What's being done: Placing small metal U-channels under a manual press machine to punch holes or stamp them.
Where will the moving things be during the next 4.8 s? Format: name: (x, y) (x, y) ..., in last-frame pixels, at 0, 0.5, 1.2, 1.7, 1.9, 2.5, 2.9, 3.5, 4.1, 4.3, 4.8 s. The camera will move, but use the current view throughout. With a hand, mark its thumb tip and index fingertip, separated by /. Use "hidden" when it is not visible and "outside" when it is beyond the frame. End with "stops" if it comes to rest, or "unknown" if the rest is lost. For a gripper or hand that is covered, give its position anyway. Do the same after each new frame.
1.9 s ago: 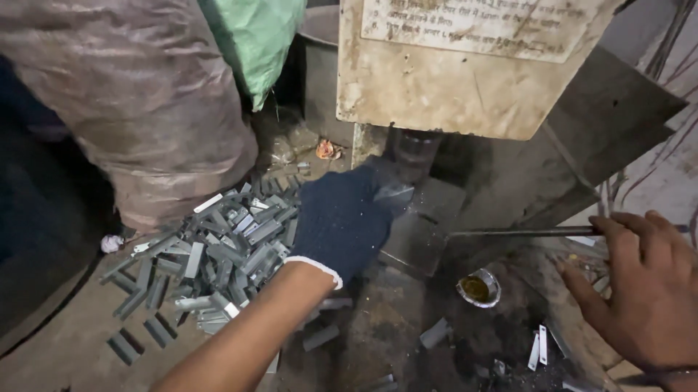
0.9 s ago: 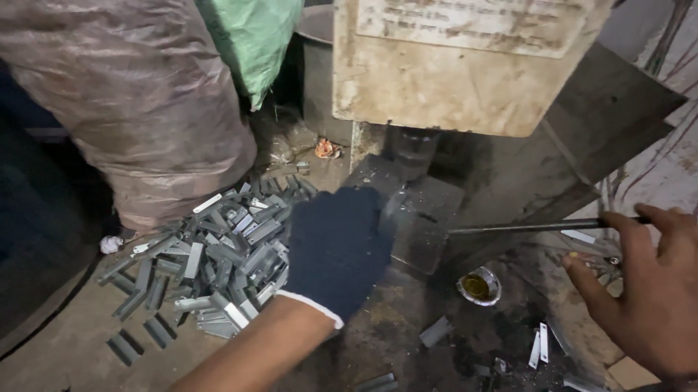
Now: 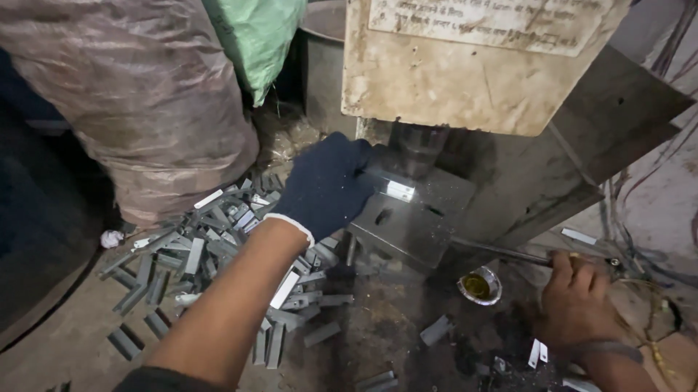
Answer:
long metal press lever: (529, 257) (522, 257) (502, 272) (494, 274) (488, 273) (508, 269) (538, 255) (575, 225) stops
small metal U-channel: (390, 187) (391, 186) (394, 183) (396, 184) (395, 183) (395, 183) (392, 191) (389, 205) hidden hidden hidden
small metal U-channel: hidden hidden hidden hidden hidden hidden hidden hidden (477, 378) (460, 372) (448, 343)
left hand: (375, 183)/(368, 164) (375, 178)/(368, 159) (382, 176)/(386, 160) (387, 177)/(381, 163) (389, 177)/(387, 162) (389, 177)/(392, 162) (387, 187)/(394, 169) (383, 206)/(361, 198) (286, 249)/(289, 239) (300, 281)/(301, 268) outside/(441, 379)
right hand: (522, 310)/(565, 254) (518, 306)/(556, 253) (494, 323)/(526, 272) (491, 322)/(517, 275) (489, 318)/(509, 280) (514, 314)/(537, 283) (555, 289)/(578, 261) (544, 385)/(554, 356) (481, 389)/(496, 373) (469, 380)/(482, 367) (460, 351)/(465, 331)

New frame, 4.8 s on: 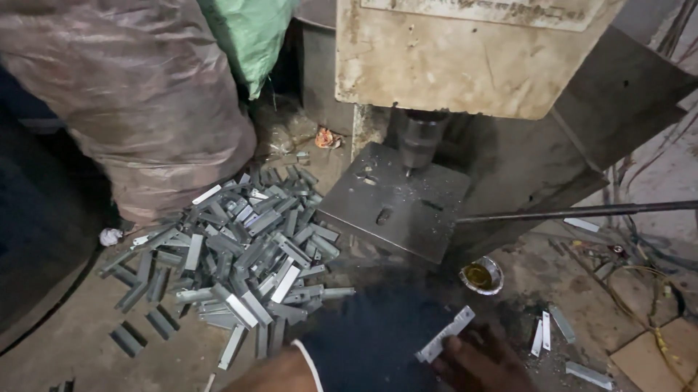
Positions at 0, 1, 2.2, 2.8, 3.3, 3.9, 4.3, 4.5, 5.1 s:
long metal press lever: (576, 212) (576, 212) (533, 245) (508, 254) (494, 267) (524, 250) (531, 250) (494, 259) (492, 263)
small metal U-channel: (446, 333) (372, 182) (388, 177) (388, 171) (392, 174) (387, 183) (389, 179) (383, 169) (388, 171)
left hand: outside/(439, 368) (382, 189)/(357, 182) (375, 174)/(359, 159) (375, 169)/(363, 156) (377, 168)/(374, 153) (389, 192)/(371, 178) (397, 192)/(389, 165) (379, 172)/(364, 152) (378, 168)/(363, 153)
right hand: (459, 340)/(464, 321) (517, 291)/(510, 283) (531, 299)/(588, 244) (518, 311)/(536, 273) (490, 331)/(526, 277) (539, 288)/(573, 255) (533, 294)/(566, 256) (507, 309)/(523, 276) (508, 325)/(514, 324)

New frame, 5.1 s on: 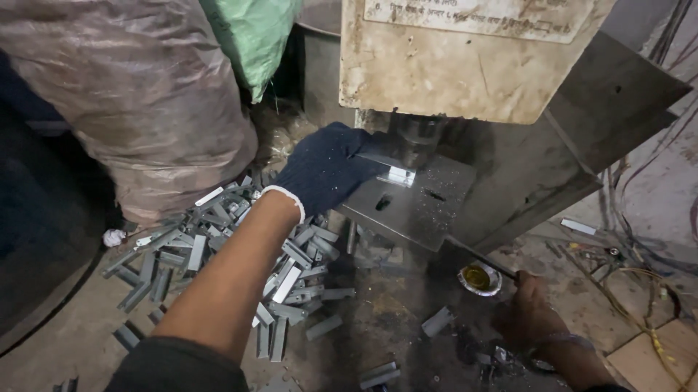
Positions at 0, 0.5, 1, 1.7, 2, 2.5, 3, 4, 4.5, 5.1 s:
long metal press lever: (491, 262) (484, 264) (523, 252) (543, 233) (545, 226) (546, 227) (546, 228) (540, 232) (560, 214) (547, 225)
small metal U-channel: (389, 171) (389, 169) (390, 176) (388, 175) (386, 178) (388, 180) (391, 184) (385, 189) (367, 179) (388, 186)
left hand: (379, 168)/(365, 154) (380, 167)/(361, 150) (376, 173)/(363, 151) (380, 174)/(386, 157) (378, 176)/(386, 159) (369, 184)/(384, 158) (370, 192)/(375, 172) (366, 194)/(358, 180) (358, 194)/(370, 159) (385, 200)/(375, 179)
right hand: (507, 324)/(513, 324) (495, 319)/(507, 282) (538, 287)/(564, 260) (571, 258)/(606, 233) (574, 249)/(611, 224) (575, 248)/(612, 222) (576, 250)/(612, 226) (563, 261)/(604, 230) (592, 228)/(645, 200) (583, 254)/(629, 223)

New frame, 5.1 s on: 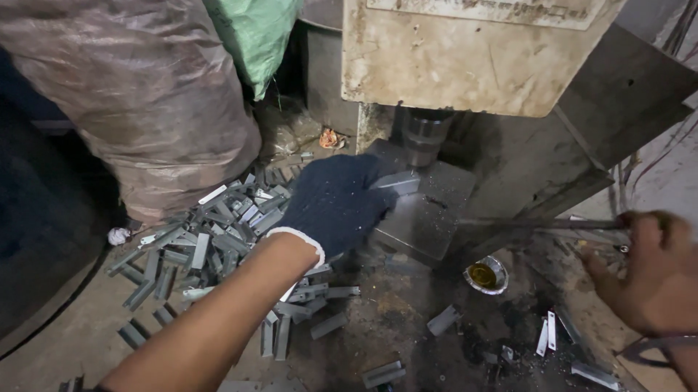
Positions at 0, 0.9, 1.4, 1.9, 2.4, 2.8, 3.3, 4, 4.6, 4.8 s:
long metal press lever: (556, 224) (518, 255) (505, 264) (495, 266) (499, 270) (521, 258) (528, 251) (490, 267) (486, 271) (483, 276)
left hand: (392, 198)/(381, 177) (390, 183)/(372, 164) (393, 175)/(386, 142) (389, 177)/(376, 154) (394, 179)/(379, 166) (392, 188)/(379, 169) (391, 185)/(367, 173) (388, 177)/(373, 173) (390, 180)/(375, 175) (396, 180)/(389, 169)
right hand: (593, 253)/(641, 222) (548, 292)/(563, 272) (528, 317)/(543, 299) (501, 329)/(520, 315) (503, 335)/(522, 319) (540, 300)/(556, 273) (550, 297)/(575, 266) (496, 307)/(508, 284) (480, 345)/(496, 320) (487, 332)/(503, 306)

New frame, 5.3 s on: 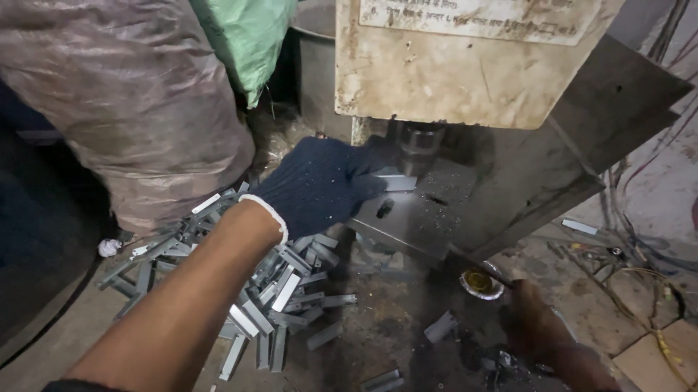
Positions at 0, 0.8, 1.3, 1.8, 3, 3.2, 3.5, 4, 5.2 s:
long metal press lever: (489, 272) (538, 246) (545, 243) (541, 245) (530, 249) (525, 248) (529, 249) (531, 250) (523, 252)
left hand: (384, 183)/(368, 177) (410, 229)/(398, 233) (337, 202)/(339, 205) (362, 150)/(356, 132) (437, 163)/(447, 145) (444, 158)/(450, 136) (464, 159)/(469, 142) (468, 157)/(469, 144) (283, 179)/(315, 172)
right hand: (507, 316)/(513, 290) (578, 280)/(602, 256) (587, 272)/(616, 248) (580, 276)/(609, 250) (572, 281)/(594, 253) (572, 282)/(590, 252) (573, 281)/(591, 254) (574, 277)/(595, 256) (564, 283)/(585, 258)

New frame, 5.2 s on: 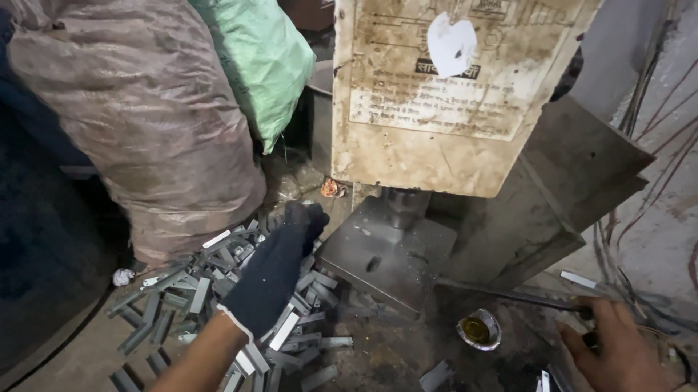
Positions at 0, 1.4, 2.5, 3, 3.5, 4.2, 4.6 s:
long metal press lever: (521, 297) (555, 272) (554, 270) (554, 270) (543, 274) (493, 311) (486, 309)
left hand: (292, 219)/(321, 212) (375, 221)/(373, 195) (430, 227)/(433, 198) (439, 222)/(422, 216) (337, 235)/(339, 201) (250, 197)/(287, 209) (241, 195)/(286, 205)
right hand: (561, 331)/(582, 307) (667, 331)/(619, 286) (631, 313)/(546, 297) (598, 306)/(548, 299) (573, 307)/(587, 265) (511, 359)/(518, 318) (505, 353)/(511, 319)

